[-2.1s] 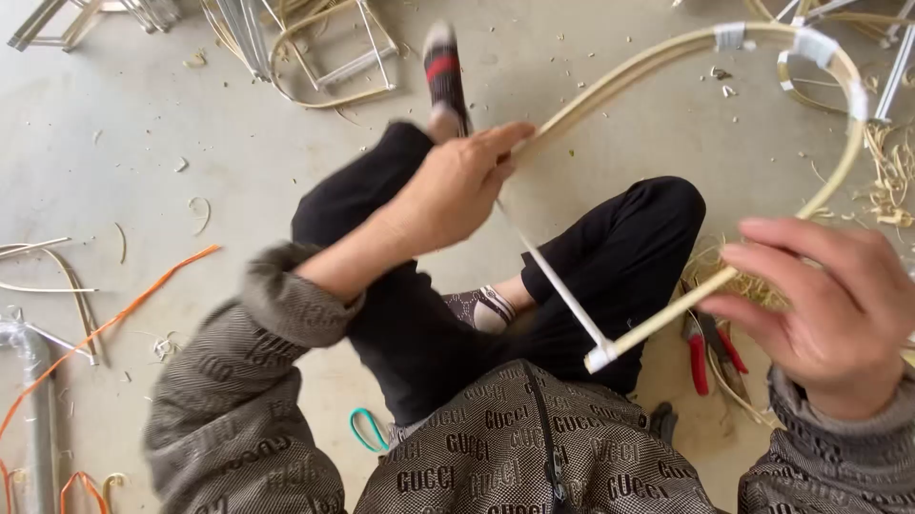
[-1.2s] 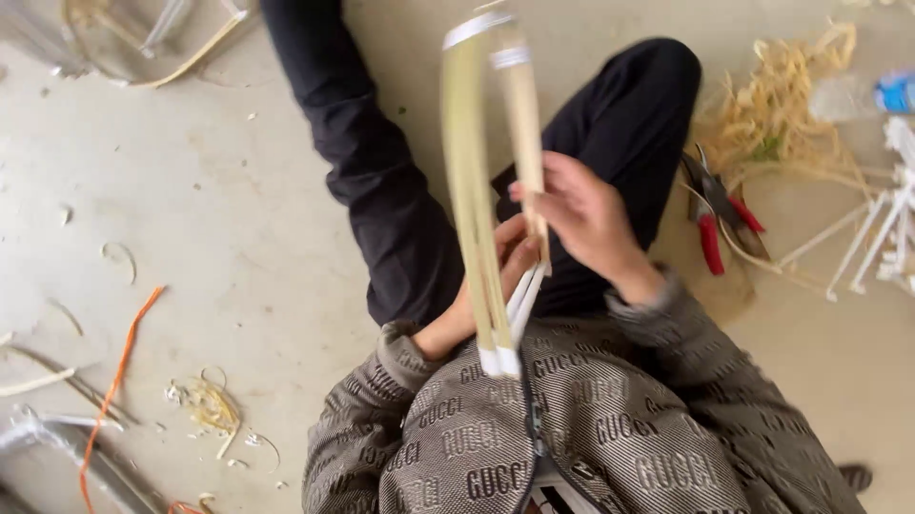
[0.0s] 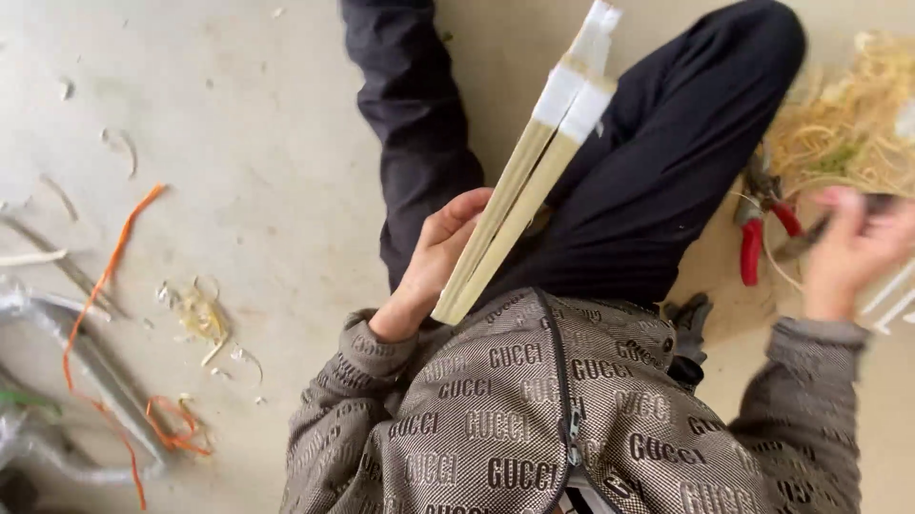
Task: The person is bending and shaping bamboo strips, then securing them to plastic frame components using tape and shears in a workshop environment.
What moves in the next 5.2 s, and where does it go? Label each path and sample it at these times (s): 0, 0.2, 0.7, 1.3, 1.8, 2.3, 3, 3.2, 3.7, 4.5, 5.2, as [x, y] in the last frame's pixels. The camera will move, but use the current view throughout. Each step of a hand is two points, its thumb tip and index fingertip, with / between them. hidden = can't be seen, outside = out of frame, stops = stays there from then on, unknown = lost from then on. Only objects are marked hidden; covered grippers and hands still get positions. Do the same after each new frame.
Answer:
U-shaped bamboo frame with white crossbars: [526, 171] [524, 181] [527, 241] [589, 273] [580, 255] [538, 271] [569, 274] [567, 261] [550, 251] [554, 259] [530, 279]
knife with wooden handle: [829, 221] [740, 226] [514, 224] [553, 239] [518, 278] [556, 253] [519, 276] [517, 273] [510, 277] [524, 280] [557, 250]
left hand: [486, 211]/[504, 195] [478, 213]/[496, 193] [453, 237]/[473, 228] [465, 242]/[484, 237] [469, 228]/[491, 224] [444, 280]/[465, 272] [453, 258]/[476, 249] [455, 250]/[477, 241] [454, 247]/[477, 239] [468, 249]/[483, 251] [453, 288]/[471, 291]
right hand: [852, 191]/[867, 186] [743, 173]/[767, 112] [506, 211]/[502, 206] [543, 218]/[544, 204] [501, 256]/[493, 208] [533, 236]/[519, 217] [502, 258]/[484, 242] [498, 255]/[480, 233] [494, 259]/[477, 243] [509, 261]/[508, 232] [535, 230]/[532, 225]

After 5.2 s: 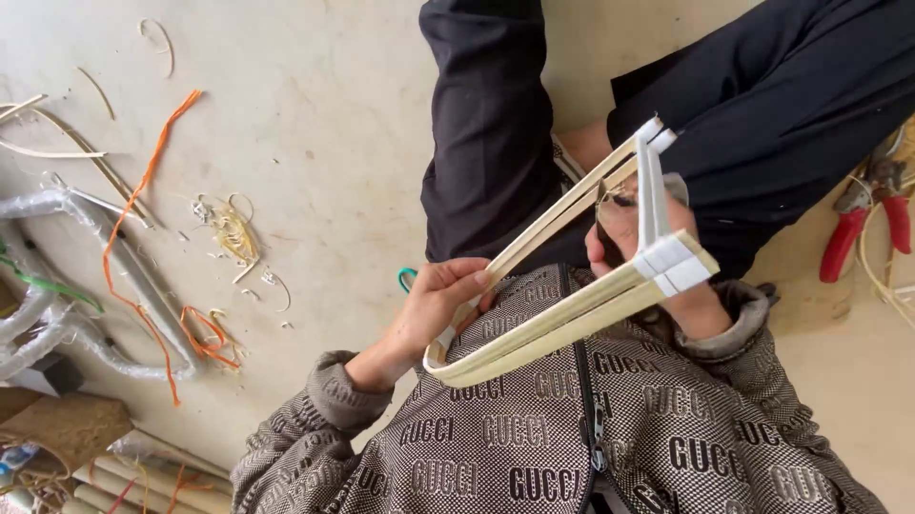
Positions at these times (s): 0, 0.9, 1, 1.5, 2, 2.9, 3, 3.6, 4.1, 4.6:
U-shaped bamboo frame with white crossbars: [572, 271] [672, 239] [673, 250] [674, 287] [640, 301] [654, 297] [667, 295] [602, 336] [634, 338] [630, 335]
knife with wooden handle: [610, 246] [562, 269] [561, 271] [570, 269] [601, 264] [623, 257] [585, 274] [605, 264] [557, 286] [555, 289]
left hand: [485, 270]/[503, 274] [523, 217]/[547, 219] [520, 224]/[543, 230] [506, 233]/[529, 234] [485, 257]/[500, 277] [508, 237]/[535, 227] [522, 234]/[547, 221] [467, 273]/[491, 269] [492, 265]/[521, 252] [486, 264]/[517, 252]
right hand: [589, 220]/[586, 212] [547, 240]/[546, 191] [550, 242]/[544, 195] [557, 245]/[554, 192] [586, 219]/[587, 169] [614, 213]/[630, 146] [570, 235]/[588, 159] [595, 219]/[601, 231] [545, 259]/[538, 235] [541, 261]/[536, 218]

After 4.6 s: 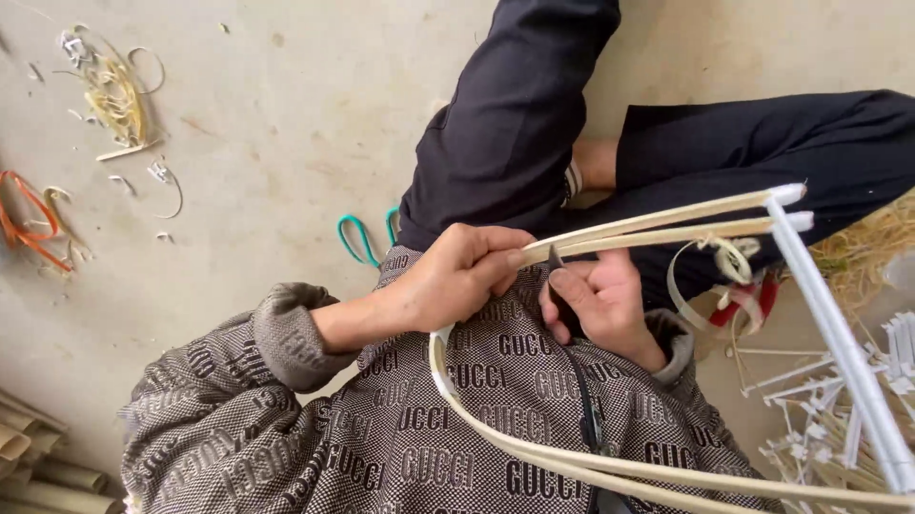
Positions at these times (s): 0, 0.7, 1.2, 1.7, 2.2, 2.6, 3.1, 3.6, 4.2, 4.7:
U-shaped bamboo frame with white crossbars: [650, 364] [597, 368] [616, 383] [590, 371] [557, 384] [571, 369] [562, 387] [536, 396] [519, 404] [492, 409]
knife with wooden handle: [566, 303] [632, 297] [569, 315] [586, 315] [610, 314] [593, 306] [579, 317] [576, 324] [577, 330] [578, 334]
left hand: [519, 260]/[547, 257] [516, 270]/[539, 267] [543, 270]/[564, 273] [515, 270]/[536, 269] [484, 290]/[501, 291] [498, 272]/[518, 274] [490, 294]/[518, 286] [472, 304]/[497, 299] [452, 311]/[482, 297] [435, 320]/[461, 303]
right hand: [564, 273]/[566, 230] [647, 263]/[619, 293] [574, 288]/[572, 248] [593, 275]/[603, 231] [612, 273]/[613, 248] [591, 277]/[604, 241] [564, 301]/[557, 305] [566, 308]/[555, 286] [568, 303]/[557, 276] [573, 296]/[563, 274]

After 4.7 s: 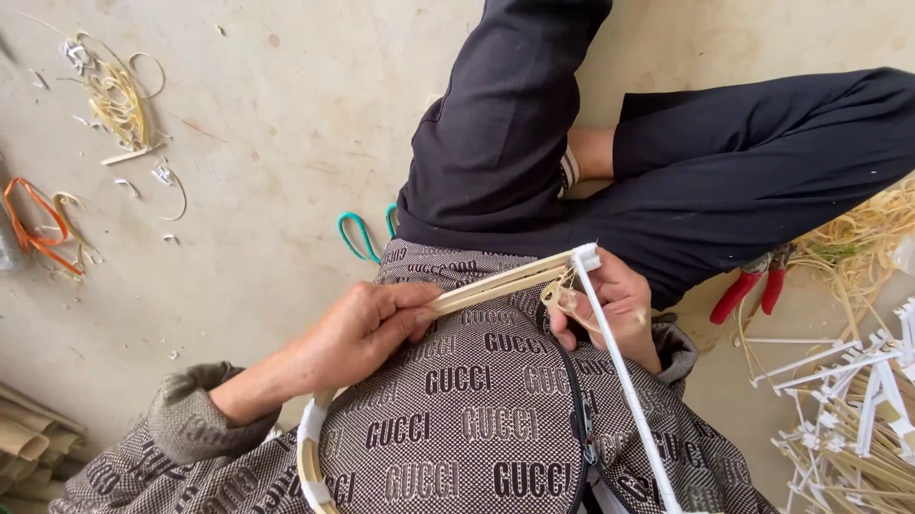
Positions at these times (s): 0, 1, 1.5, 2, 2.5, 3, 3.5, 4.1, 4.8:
U-shaped bamboo frame with white crossbars: [486, 400] [479, 400] [515, 193] [528, 132] [565, 18] outside [848, 46] outside [698, 211]
knife with wooden handle: [572, 323] [576, 324] [597, 236] [670, 209] [692, 119] [867, 272] [785, 258] [772, 260] [738, 221]
left hand: [427, 311]/[454, 294] [423, 302]/[448, 288] [429, 179]/[438, 169] [481, 130]/[490, 118] [551, 127]/[573, 140] [665, 3]/outside [681, 102]/outside [722, 327]/[796, 270] [616, 296]/[658, 261]
right hand: [567, 285]/[557, 263] [565, 298]/[553, 270] [604, 224]/[594, 196] [678, 166]/[738, 112] [657, 93]/[683, 17] outside outside/[817, 86] [911, 119]/[818, 63] [799, 94]/[703, 88]

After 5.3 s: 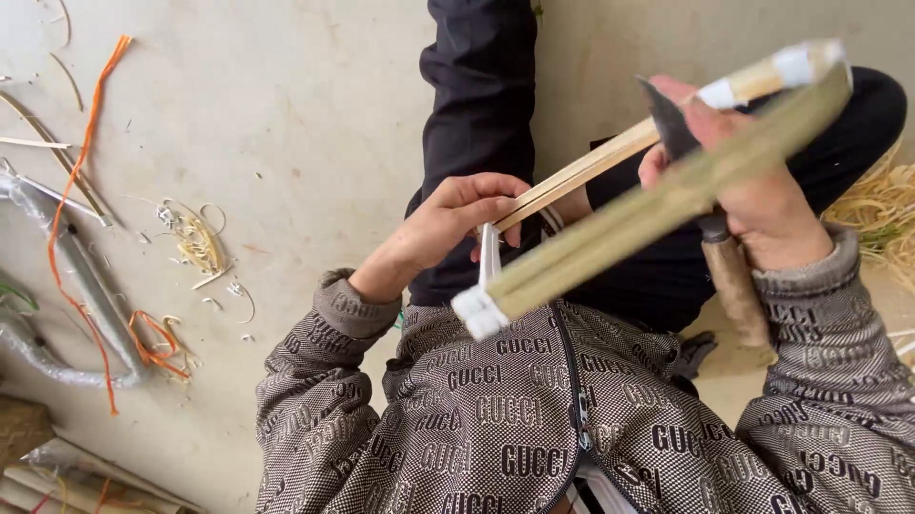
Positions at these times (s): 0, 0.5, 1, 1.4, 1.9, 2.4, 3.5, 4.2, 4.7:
U-shaped bamboo frame with white crossbars: [650, 186] [627, 157] [678, 262] [645, 278] [707, 332] [703, 310] [697, 285] [659, 321] [646, 335]
knife with wooden handle: [708, 214] [607, 311] [567, 293] [637, 270] [566, 303] [562, 295] [572, 295] [613, 288] [590, 287]
left hand: [510, 203]/[533, 204] [534, 196]/[557, 176] [542, 202]/[574, 195] [494, 241]/[524, 238] [539, 218]/[568, 212] [524, 221]/[551, 212] [535, 217]/[568, 205] [490, 250]/[519, 248] [483, 266]/[512, 262]
right hand: [697, 106]/[653, 89] [580, 258]/[554, 215] [555, 266]/[556, 206] [621, 236]/[615, 217] [558, 281]/[558, 216] [563, 274]/[563, 220] [565, 266]/[568, 209] [618, 242]/[618, 232] [574, 265]/[569, 242]

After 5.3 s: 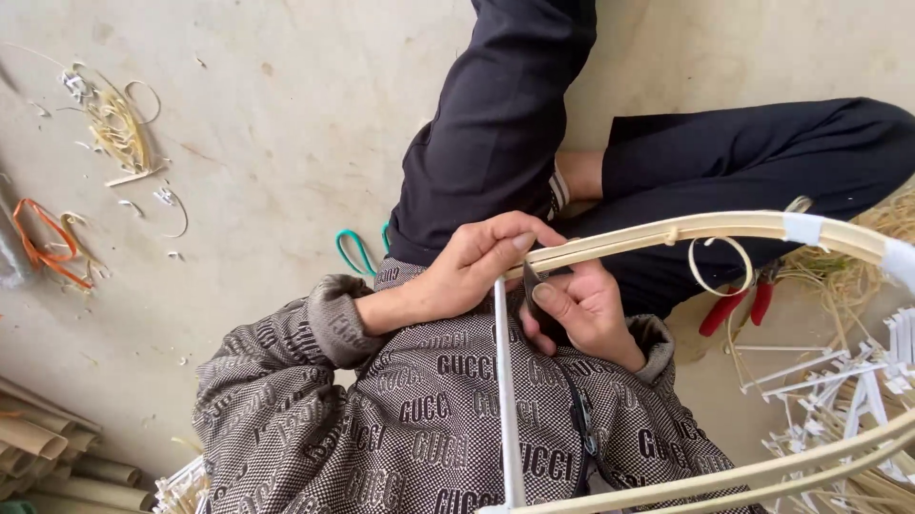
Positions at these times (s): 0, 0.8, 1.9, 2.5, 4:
U-shaped bamboo frame with white crossbars: [708, 364] [673, 356] [611, 370] [542, 383] [521, 374]
knife with wooden handle: [543, 311] [572, 304] [555, 312] [565, 320] [565, 316]
left hand: [526, 239]/[557, 243] [530, 252]/[543, 260] [485, 277]/[502, 285] [427, 312]/[428, 339] [510, 289]/[531, 282]
right hand: [546, 292]/[541, 233] [579, 269]/[580, 220] [557, 283]/[540, 265] [567, 288]/[555, 273] [562, 286]/[542, 262]

